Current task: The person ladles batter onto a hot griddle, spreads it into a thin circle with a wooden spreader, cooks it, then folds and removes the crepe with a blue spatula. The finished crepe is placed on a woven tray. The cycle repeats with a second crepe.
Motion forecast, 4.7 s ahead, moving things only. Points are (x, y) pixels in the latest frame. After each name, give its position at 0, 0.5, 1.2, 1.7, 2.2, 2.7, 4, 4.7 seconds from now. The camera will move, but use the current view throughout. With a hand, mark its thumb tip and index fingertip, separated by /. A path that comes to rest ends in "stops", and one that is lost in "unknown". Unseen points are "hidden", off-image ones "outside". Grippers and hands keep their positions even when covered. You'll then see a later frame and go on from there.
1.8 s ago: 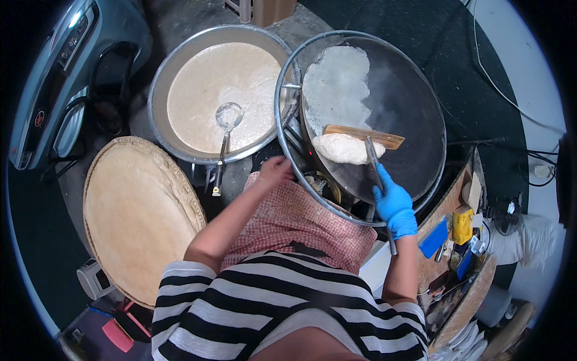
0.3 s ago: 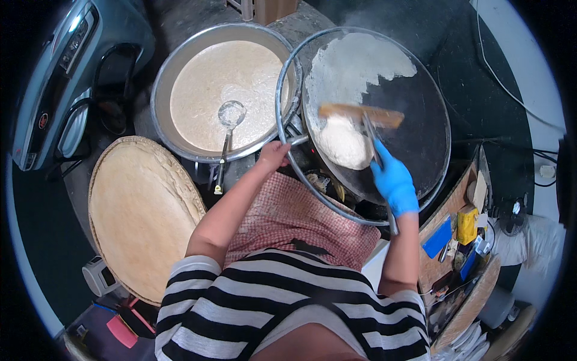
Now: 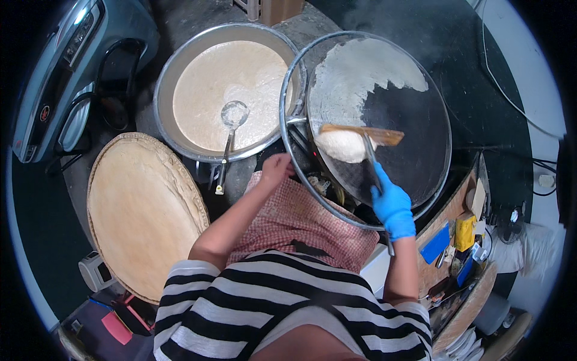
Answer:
wooden T-shaped spreader with metal handle: (368, 143) (375, 149) (356, 138) (356, 140) (367, 147) (373, 149) (366, 139) (332, 93)
left hand: (290, 155)/(292, 163) (293, 153)/(296, 161) (300, 165)/(303, 172) (281, 136)/(284, 144) (297, 163)/(299, 170) (287, 164)/(292, 167) (296, 158)/(297, 166) (291, 148)/(292, 155)
right hand: (375, 189)/(377, 163) (382, 192)/(386, 166) (366, 183)/(366, 158) (368, 189)/(368, 164) (378, 194)/(379, 167) (383, 192)/(385, 166) (379, 185)/(378, 160) (364, 134)/(361, 114)

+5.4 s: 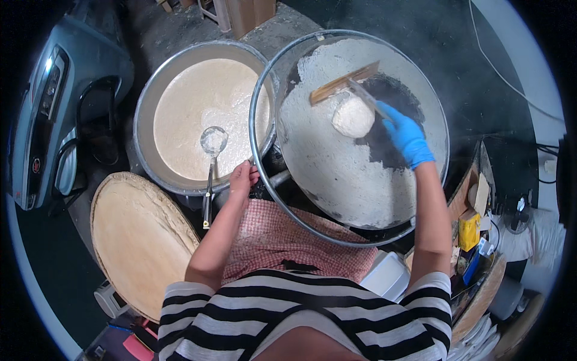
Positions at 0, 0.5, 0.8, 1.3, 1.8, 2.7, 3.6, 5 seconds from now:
wooden T-shaped spreader with metal handle: (354, 88) (372, 102) (376, 112) (365, 115) (360, 119) (364, 134) (363, 136) (389, 99)
left hand: (246, 163)/(252, 166) (258, 180)/(267, 184) (270, 194)/(279, 198) (285, 201)/(292, 208) (255, 153)/(261, 160) (256, 165)/(260, 167) (265, 179)/(266, 177) (243, 191)/(242, 187)
right hand: (390, 125)/(385, 107) (391, 143)/(390, 125) (394, 151)/(393, 133) (385, 157)/(383, 138) (384, 161)/(381, 142) (389, 174)/(387, 155) (392, 172)/(387, 152) (422, 120)/(417, 112)

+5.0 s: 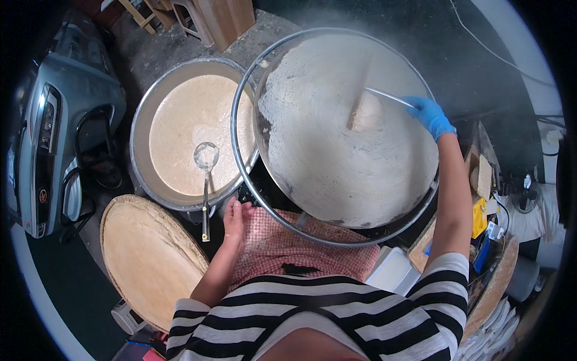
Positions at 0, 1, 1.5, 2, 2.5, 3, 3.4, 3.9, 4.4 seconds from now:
wooden T-shaped spreader with metal handle: (371, 91) (376, 161) (261, 144) (319, 168) (301, 183) (254, 190) (266, 199) (239, 204) (216, 190)
blue scraper with metal edge: (429, 248) (429, 248) (429, 248) (429, 248) (429, 248) (442, 228) (444, 230) (330, 170) (358, 191)
left hand: (236, 202)/(237, 198) (292, 214)/(295, 216) (271, 194)/(274, 200) (278, 210)/(277, 220) (317, 216)/(317, 217) (276, 223)/(279, 214) (295, 249)/(294, 226) (277, 254)/(276, 239) (245, 236)/(250, 221)
right hand: (408, 108)/(403, 100) (386, 217)/(391, 201) (309, 148)/(313, 150) (348, 212)/(351, 199) (374, 237)/(388, 222) (432, 235)/(450, 234) (444, 238)/(446, 232) (332, 169)/(334, 161) (362, 193)/(363, 190)

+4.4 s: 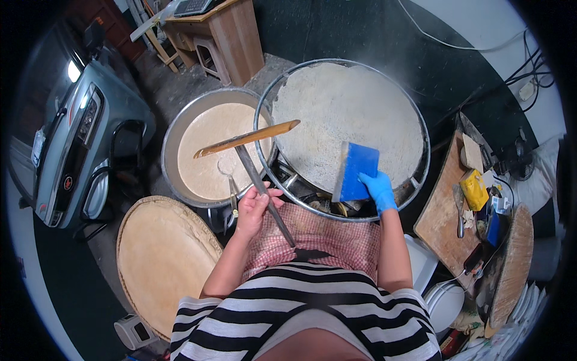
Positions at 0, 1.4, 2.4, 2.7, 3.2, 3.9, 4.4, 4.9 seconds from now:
wooden T-shaped spreader with metal handle: (244, 155) (248, 172) (266, 155) (280, 151) (316, 157) (266, 154) (264, 160) (277, 158)
blue scraper with metal edge: (356, 172) (375, 136) (332, 125) (353, 163) (348, 176) (329, 186) (316, 187) (383, 180)
left hand: (265, 194)/(269, 184) (238, 196)/(255, 208) (256, 187)/(271, 197) (272, 185)/(282, 191) (302, 188)/(312, 194) (258, 192)/(272, 190) (256, 199)/(271, 199) (265, 195)/(279, 197)
right hand: (360, 175)/(362, 175) (380, 143)/(378, 135) (347, 133)/(339, 124) (373, 177)/(360, 160) (373, 194)/(358, 175) (338, 196)/(327, 183) (333, 199)/(323, 186) (389, 198)/(389, 184)

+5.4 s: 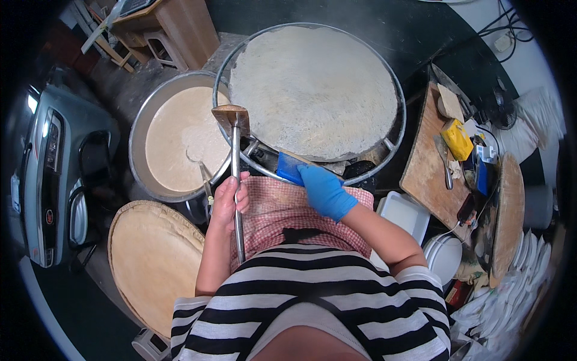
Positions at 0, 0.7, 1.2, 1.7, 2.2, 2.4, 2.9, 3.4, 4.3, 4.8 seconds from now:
wooden T-shaped spreader with metal handle: (235, 134) (228, 136) (241, 132) (231, 138) (223, 141) (224, 140) (218, 144) (212, 150) (227, 144) (227, 143)
blue scraper with metal edge: (299, 171) (361, 133) (330, 168) (327, 148) (340, 145) (342, 145) (286, 111) (291, 128) (351, 153) (337, 152)
left hand: (233, 177)/(247, 175) (227, 179)/(241, 176) (237, 174)/(251, 172) (229, 179)/(243, 176) (223, 182)/(237, 179) (224, 181)/(238, 178) (221, 184)/(235, 180) (216, 188)/(229, 185) (227, 183)/(240, 181) (227, 184)/(240, 182)
right hand: (309, 181)/(305, 171) (363, 148)/(358, 134) (334, 182)/(331, 168) (345, 161)/(333, 150) (355, 161)/(338, 142) (354, 153)/(345, 141) (306, 121)/(294, 113) (309, 128)/(299, 126) (357, 164)/(348, 151) (350, 171)/(340, 153)

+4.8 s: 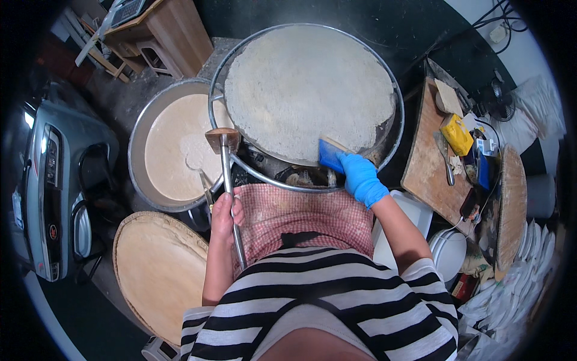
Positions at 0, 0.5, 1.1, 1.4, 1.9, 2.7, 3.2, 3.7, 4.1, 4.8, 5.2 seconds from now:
wooden T-shaped spreader with metal handle: (225, 153) (225, 153) (227, 153) (225, 154) (220, 154) (223, 156) (224, 158) (231, 151) (264, 121) (422, 192) (429, 208)
blue scraper with metal edge: (336, 154) (364, 147) (339, 160) (339, 157) (384, 107) (355, 133) (349, 111) (319, 163) (343, 173) (396, 224) (399, 235)
left hand: (227, 193)/(240, 190) (227, 194)/(241, 191) (229, 193)/(241, 190) (227, 193)/(239, 189) (224, 193)/(236, 190) (226, 194)/(239, 192) (227, 196)/(239, 193) (232, 189)/(244, 187) (276, 159)/(279, 150) (366, 203)/(368, 204) (384, 222)/(384, 222)
right hand: (350, 173)/(339, 155) (367, 158)/(363, 146) (343, 174)/(339, 162) (350, 182)/(341, 164) (386, 124)/(381, 114) (365, 128)/(374, 123) (358, 121)/(355, 113) (332, 177)/(323, 163) (357, 181)/(344, 173) (400, 237)/(393, 228) (399, 246)/(396, 239)

